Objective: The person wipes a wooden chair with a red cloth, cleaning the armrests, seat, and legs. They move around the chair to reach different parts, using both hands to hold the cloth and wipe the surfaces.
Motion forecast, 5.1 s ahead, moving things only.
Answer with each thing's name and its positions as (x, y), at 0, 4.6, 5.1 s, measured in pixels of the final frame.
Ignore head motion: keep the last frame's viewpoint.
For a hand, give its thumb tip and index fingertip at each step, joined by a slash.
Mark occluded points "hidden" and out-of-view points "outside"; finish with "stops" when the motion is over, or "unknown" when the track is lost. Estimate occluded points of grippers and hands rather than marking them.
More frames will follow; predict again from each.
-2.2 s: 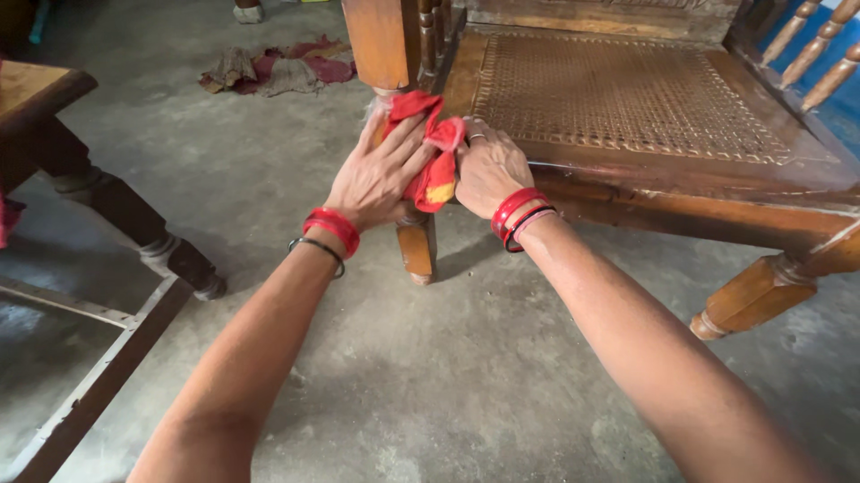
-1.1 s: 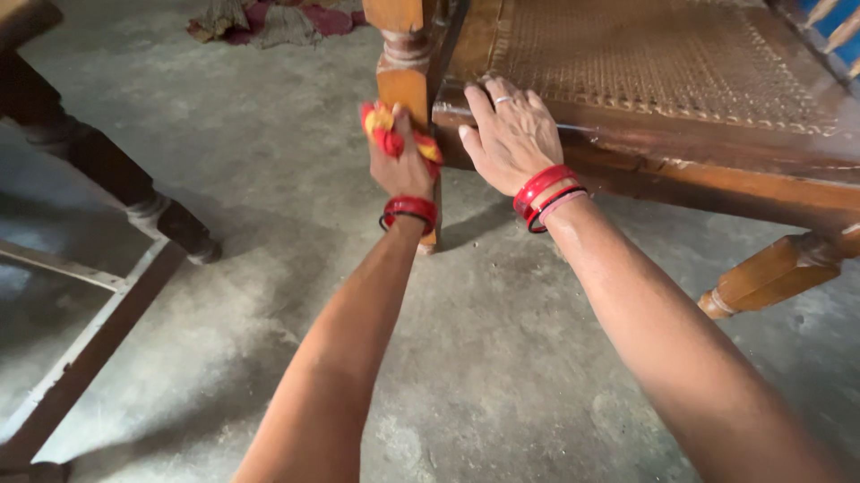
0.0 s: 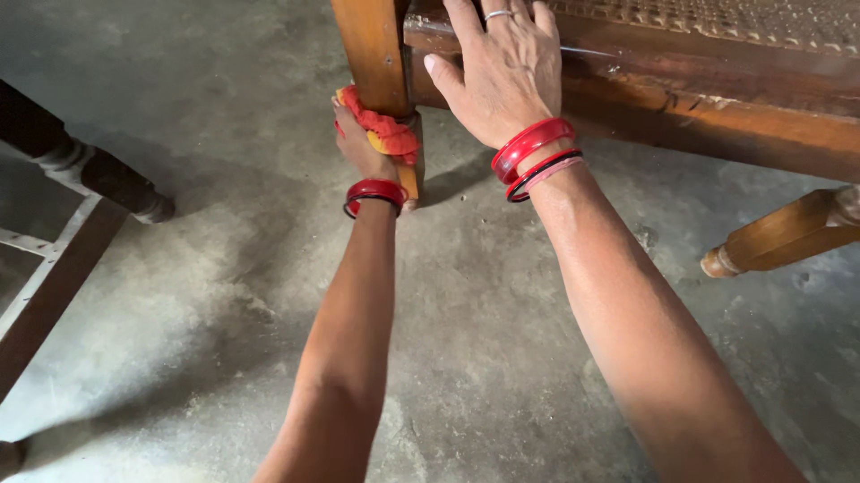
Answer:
red and yellow cloth: (379, 129) (392, 169) (390, 127)
left hand: (333, 94)/(350, 80) (359, 160)/(390, 144) (397, 120)/(369, 107)
right hand: (439, 58)/outside (445, 71)/(470, 40) (441, 68)/(462, 15)

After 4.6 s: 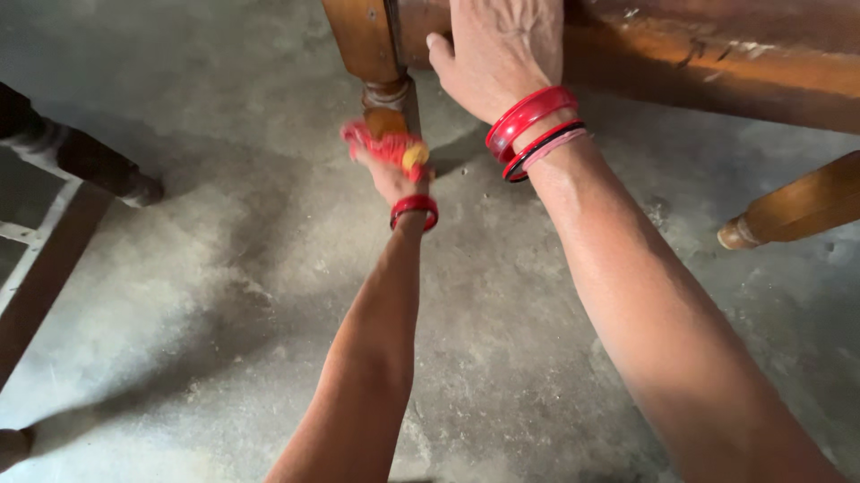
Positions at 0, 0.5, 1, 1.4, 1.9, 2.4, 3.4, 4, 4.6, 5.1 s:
red and yellow cloth: (387, 149) (382, 104) (379, 83) (373, 96) (455, 53) (802, 30) outside outside outside outside
left hand: (351, 140)/(384, 122) (389, 96)/(360, 82) (393, 79)/(348, 67) (415, 90)/(389, 76) (496, 32)/(503, 31) outside outside (669, 80)/outside (656, 122)/outside (702, 124)/outside
right hand: (438, 40)/(466, 5) (434, 36)/outside unknown

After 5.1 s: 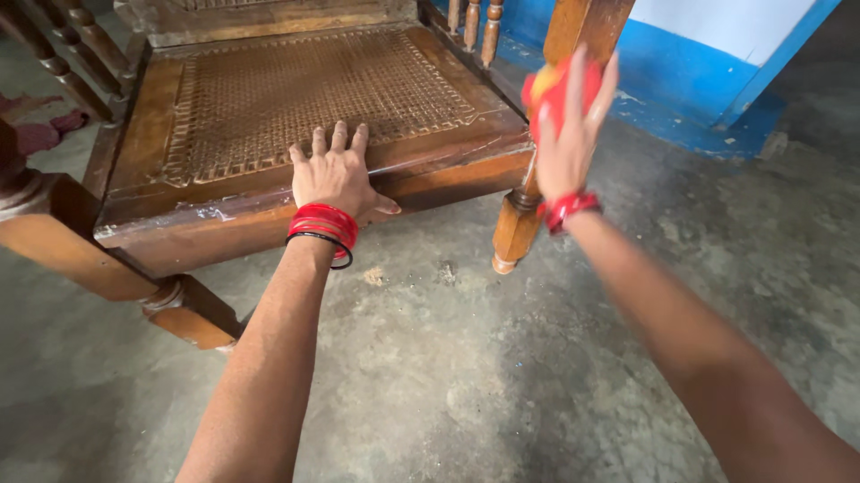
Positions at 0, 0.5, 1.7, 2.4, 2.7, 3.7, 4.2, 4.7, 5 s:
red and yellow cloth: (558, 94) (574, 19) (550, 194) (523, 247) (536, 216) (551, 237) (551, 232) (544, 241) (564, 207)
left hand: (396, 214)/(360, 122) (402, 213)/(376, 120) (427, 175)/(427, 124) (460, 202)/(438, 129) (464, 200)/(441, 128) (463, 201)/(437, 136) (465, 202)/(437, 134) (461, 202)/(435, 136) (459, 207)/(432, 138)
right hand: (551, 108)/(586, 49) outside (521, 195)/(526, 177) (495, 238)/(548, 228) (505, 216)/(550, 200) (565, 214)/(545, 206) (552, 194)/(520, 199) (546, 194)/(513, 202) (573, 185)/(563, 169)

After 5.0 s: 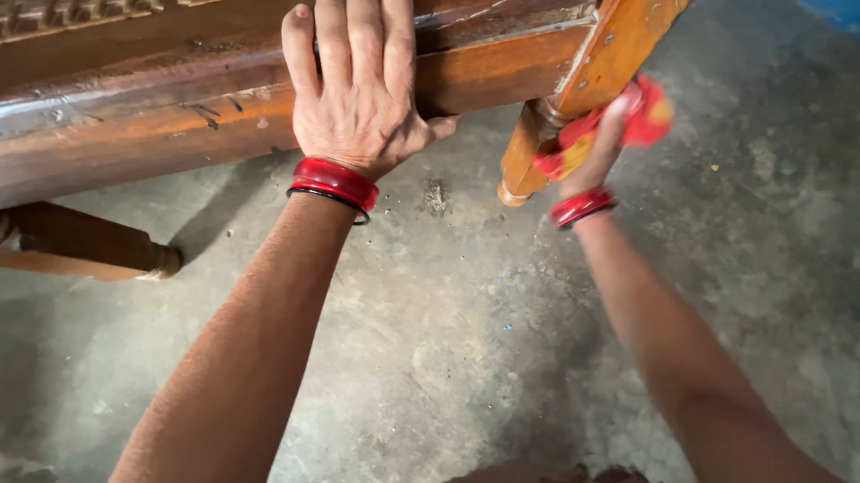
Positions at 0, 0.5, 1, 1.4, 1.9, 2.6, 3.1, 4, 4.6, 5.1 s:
red and yellow cloth: (598, 131) (576, 127) (545, 173) (540, 190) (546, 185) (549, 175) outside outside outside outside
left hand: (434, 124)/outside (439, 122)/outside (440, 121)/outside (443, 123)/(393, 1) (445, 123)/(392, 1) (451, 115)/outside (437, 120)/outside outside outside outside
right hand: (621, 100)/(613, 69) (514, 137)/(591, 109) (515, 151)/(578, 150) (496, 166)/(563, 148) (505, 165)/(553, 151) (516, 154)/(539, 145) outside outside (39, 10)/(118, 20) outside

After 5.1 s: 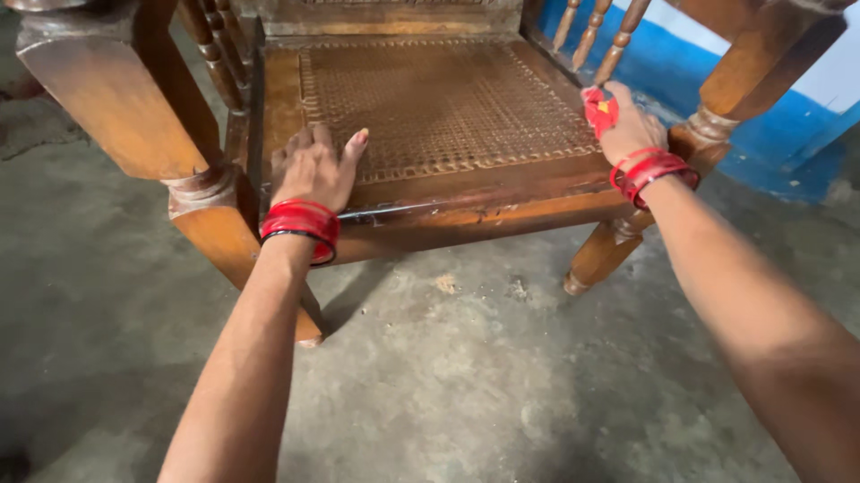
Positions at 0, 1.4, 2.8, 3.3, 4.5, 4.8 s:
red and yellow cloth: (599, 113) (287, 151) (160, 27) (59, 118) outside (124, 222)
left hand: (365, 138)/(329, 142) (146, 164)/(96, 117) outside outside outside (57, 180)/(98, 186)
right hand: (585, 106)/(596, 91) (288, 177)/(287, 170) (102, 3)/outside (40, 47)/(22, 41) outside outside

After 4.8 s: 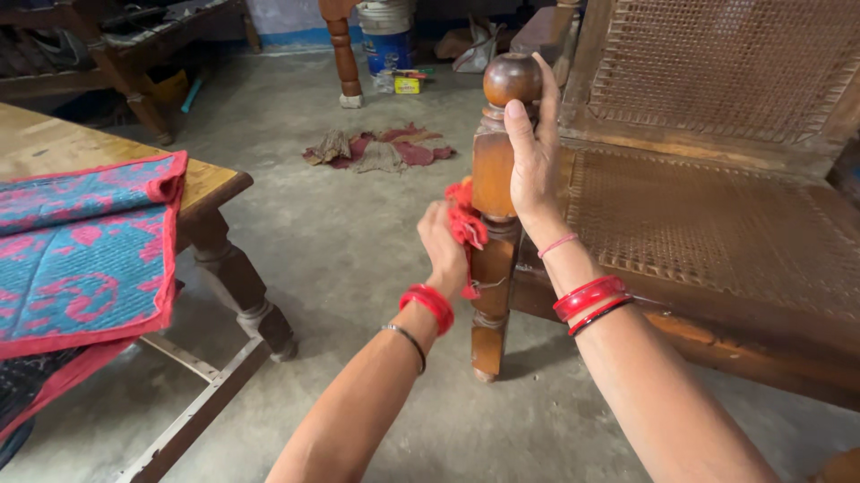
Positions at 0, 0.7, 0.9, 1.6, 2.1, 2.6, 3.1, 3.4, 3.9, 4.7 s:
red and yellow cloth: (465, 225) (472, 188) (479, 153) (471, 234) (486, 243) (477, 273) (481, 236) (480, 225) (474, 232) (465, 288)
left hand: (450, 190)/(464, 200) (444, 145)/(462, 155) (458, 146)/(457, 138) (453, 200)/(464, 205) (462, 188)/(474, 206) (451, 229)/(456, 233) (453, 217)/(456, 211) (468, 213)/(455, 198) (513, 228)/(495, 194) (459, 253)/(470, 256)
right hand: (516, 104)/(535, 57) (513, 107)/(532, 61) (513, 106)/(533, 60) (514, 107)/(533, 60) (515, 104)/(534, 58) (518, 106)/(536, 59) (514, 109)/(533, 61) (512, 110)/(529, 64) (514, 115)/(530, 65) (523, 116)/(540, 77)

